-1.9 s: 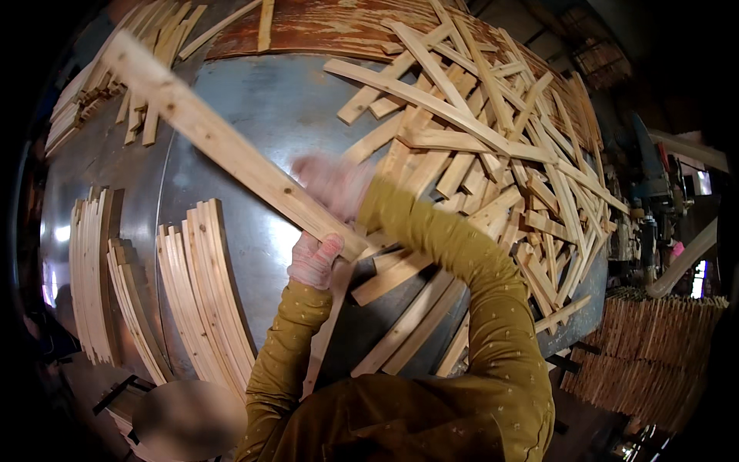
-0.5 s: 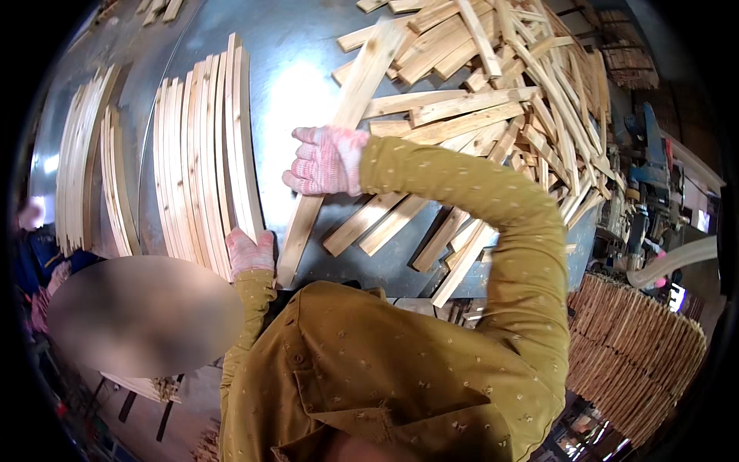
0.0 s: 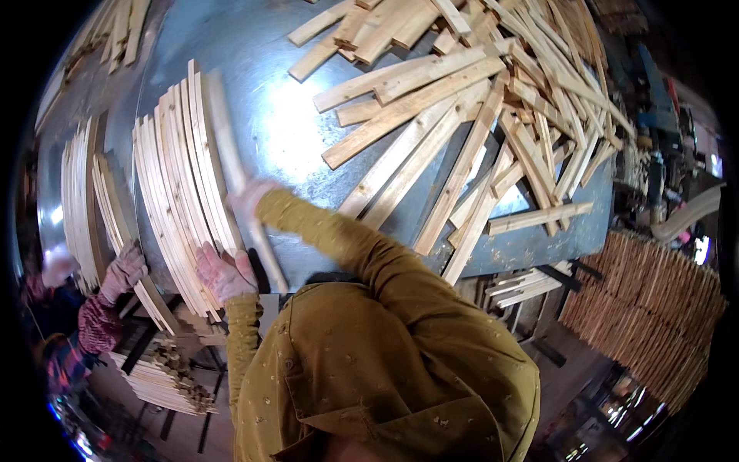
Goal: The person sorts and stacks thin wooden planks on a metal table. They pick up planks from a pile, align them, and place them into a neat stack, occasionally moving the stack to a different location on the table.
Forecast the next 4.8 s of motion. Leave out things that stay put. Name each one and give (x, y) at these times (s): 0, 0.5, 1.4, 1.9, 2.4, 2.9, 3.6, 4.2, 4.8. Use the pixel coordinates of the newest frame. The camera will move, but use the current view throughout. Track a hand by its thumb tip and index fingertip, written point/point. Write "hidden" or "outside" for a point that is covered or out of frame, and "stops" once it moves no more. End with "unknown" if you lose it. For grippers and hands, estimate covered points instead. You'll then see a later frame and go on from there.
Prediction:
pale wooden plank: (398, 152) (413, 149) (249, 183) (304, 149) (265, 136) (208, 105) (274, 99) (259, 112) (196, 169)
tan wooden plank: (464, 162) (465, 159) (374, 110) (301, 116) (254, 131) (241, 118) (283, 60) (289, 84) (205, 165)
long wooden plank: hidden hidden outside outside outside outside (123, 30) hidden hidden
pale wooden plank: (425, 156) (425, 156) (425, 156) (425, 156) (425, 156) (425, 156) (425, 156) (425, 156) (361, 178)
left hand: (244, 250)/(209, 238) (368, 223)/(354, 178) (265, 215)/(251, 201) (289, 208)/(266, 194) (301, 211)/(284, 188) (249, 220)/(274, 184) (124, 54)/(115, 75) (302, 177)/(295, 167) (239, 249)/(214, 242)
right hand: (248, 183)/(256, 171) (442, 176)/(468, 171) (435, 116)/(420, 80) (304, 97)/(286, 118) (284, 168)/(297, 139) outside (304, 139)/(302, 118) (298, 122)/(292, 133) (401, 166)/(388, 131)

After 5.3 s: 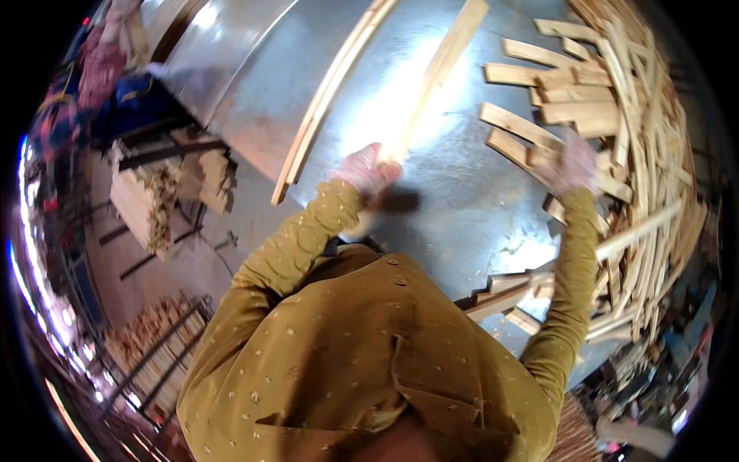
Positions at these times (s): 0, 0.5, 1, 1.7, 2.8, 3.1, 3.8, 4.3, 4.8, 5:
pale wooden plank: (421, 102) (349, 86) (346, 75) stops
pale wooden plank: (580, 176) (602, 100) (463, 122) (288, 55) (275, 65) stops
pale wooden plank: (635, 231) (635, 231) (645, 226) (423, 112) (367, 70) (355, 78) (355, 78) (355, 78) hidden hidden
knotty wooden plank: (525, 162) (525, 162) (525, 162) (525, 162) (428, 108) (364, 85) (351, 89) (351, 89) hidden hidden
pale wooden plank: (525, 129) (525, 129) (525, 129) (525, 129) (525, 129) (525, 129) (542, 95) (359, 89) (339, 104) (339, 104)
pale wooden plank: hidden hidden hidden hidden hidden hidden hidden (598, 20) (534, 93) (525, 99)
left hand: (396, 175)/(392, 159) (372, 154)/(339, 102) (446, 155)/(450, 157) (292, 102)/(268, 78) (343, 134)/(304, 92) (333, 148)/(311, 102) (469, 171)/(459, 132) (317, 160)/(293, 121) (526, 90)/(544, 109) (532, 112)/(532, 123)
right hand: (541, 163)/(563, 127) (576, 96)/(581, 71) (600, 237)/(618, 254) (411, 144)/(400, 144) (447, 62)/(455, 88) (424, 124)/(434, 106) (540, 57)/(560, 42) (651, 93)/(672, 97) (579, 149)/(580, 152) (650, 157)/(661, 161)

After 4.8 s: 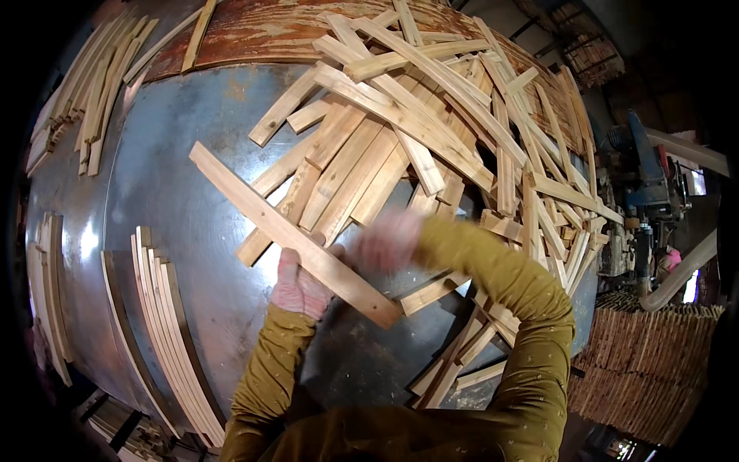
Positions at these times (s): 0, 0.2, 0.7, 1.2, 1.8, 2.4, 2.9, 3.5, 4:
pale wooden plank: (289, 237) (281, 260) (213, 311) (194, 367) (194, 367) (194, 367) hidden hidden hidden
pale wooden plank: hidden hidden (388, 126) (266, 290) (215, 328) (214, 339) (186, 345) (194, 370) (194, 370)
tan wooden plank: hidden hidden (407, 92) (280, 306) (250, 326) (233, 332) (199, 348) (207, 372) (207, 372)
knotty wooden plank: hidden hidden hidden hidden hidden hidden hidden (469, 233) (394, 318)
pale wooden plank: hidden hidden hidden hidden hidden hidden hidden (527, 293) (455, 339)
left hand: (272, 255)/(311, 239) (287, 280)/(308, 272) (241, 364)/(216, 350) (284, 396)/(285, 346) (253, 387)/(242, 374) (246, 403)/(251, 396) (195, 404)/(170, 396) (304, 370)/(322, 347) (365, 405)/(363, 367)
right hand: (378, 235)/(385, 231) (476, 127)/(492, 113) (467, 178)/(470, 129) (309, 338)/(287, 306) (286, 345)/(268, 349) (243, 374)/(245, 348) (252, 387)/(251, 360) (401, 286)/(402, 283) (479, 307)/(478, 299)

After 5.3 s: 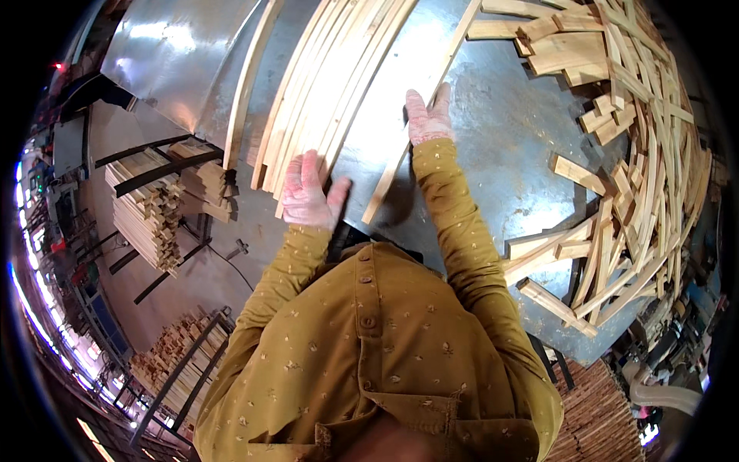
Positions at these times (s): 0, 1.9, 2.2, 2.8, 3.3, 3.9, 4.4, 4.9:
pale wooden plank: (421, 115) (361, 94) (361, 94) (361, 94) hidden hidden hidden hidden
pale wooden plank: hidden (463, 167) (480, 181) (383, 96) (362, 108) stops
small bunch of wooden planks: hidden (589, 239) (574, 233) (557, 170) (497, 154) (505, 167) (500, 159) (469, 118)
tan wooden plank: hidden hidden hidden hidden (484, 152) (428, 137) (452, 143) (442, 112)
left hand: (336, 174)/(310, 148) (453, 216)/(439, 188) (433, 255)/(448, 244) (343, 201)/(328, 192) (466, 221)/(457, 175) (408, 194)/(418, 201) (435, 231)/(442, 199) (433, 223)/(425, 177)
right hand: (409, 95)/(445, 90) (567, 274)/(599, 258) (565, 265)/(594, 249) (594, 144)/(563, 107) (490, 159)/(480, 145) (500, 209)/(480, 170) (494, 154)/(476, 143) (454, 134)/(486, 119)

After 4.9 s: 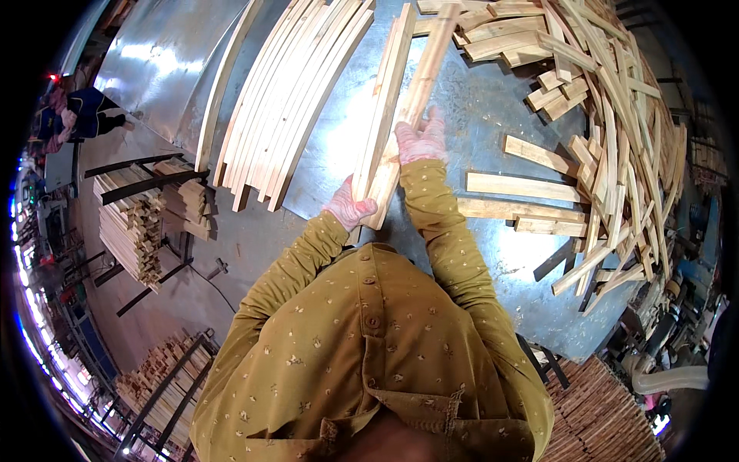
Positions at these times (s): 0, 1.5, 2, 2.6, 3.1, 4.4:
pale wooden plank: (221, 79) (221, 79) (221, 79) (221, 60) (157, 87) hidden
stack of aligned wooden planks: (286, 98) (295, 73) outside (305, 68) (186, 90) (165, 65)
left hand: (379, 205)/(375, 168) (298, 49)/(284, 38) outside (226, 108)/(215, 104) (162, 106)/(168, 105) (383, 40)/(392, 63)
right hand: (399, 124)/(432, 110) (342, 55)/(369, 43) outside (328, 103)/(367, 73) (201, 116)/(244, 83) (435, 24)/(450, 26)

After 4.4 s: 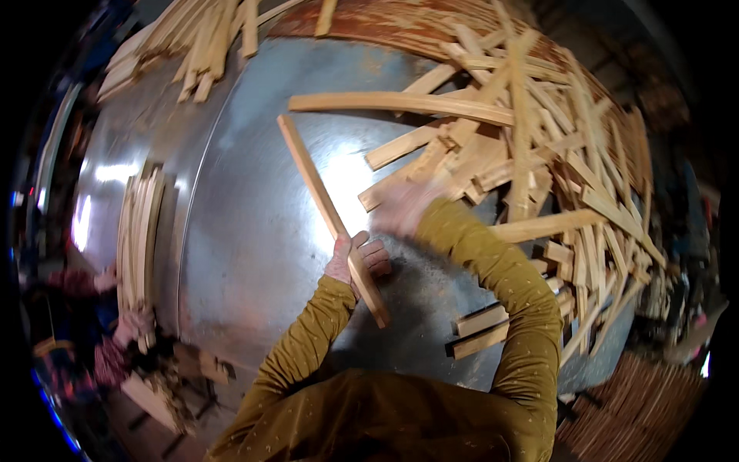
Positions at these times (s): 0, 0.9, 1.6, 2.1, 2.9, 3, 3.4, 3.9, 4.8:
knotty tan wooden plank: (333, 219) (309, 225) (308, 242) (311, 238) (247, 270) (239, 275) (251, 269) (298, 264) (254, 286)
long wooden plank: (404, 104) (338, 222) (195, 61) hidden hidden hidden hidden hidden hidden
long wooden plank: (520, 127) (520, 127) (366, 167) (264, 264) (239, 218) (192, 112) hidden hidden hidden
pair of tan wooden planks: hidden hidden hidden (475, 269) (475, 269) (465, 265) (472, 254) (340, 295) (262, 281)
left hand: (348, 231)/(363, 251) (316, 296)/(307, 280) (156, 124)/(157, 134) (259, 281)/(285, 281) (219, 227)/(234, 219) (175, 155)/(186, 159) (270, 306)/(251, 271) (294, 289)/(285, 264) (281, 346)/(306, 322)
right hand: (394, 194)/(408, 183) (337, 288)/(342, 277) (426, 181)/(426, 149) (311, 302)/(319, 267) (390, 301)/(401, 283) (420, 295)/(439, 277) (427, 272)/(475, 267) (342, 348)/(344, 315) (347, 297)/(368, 271)

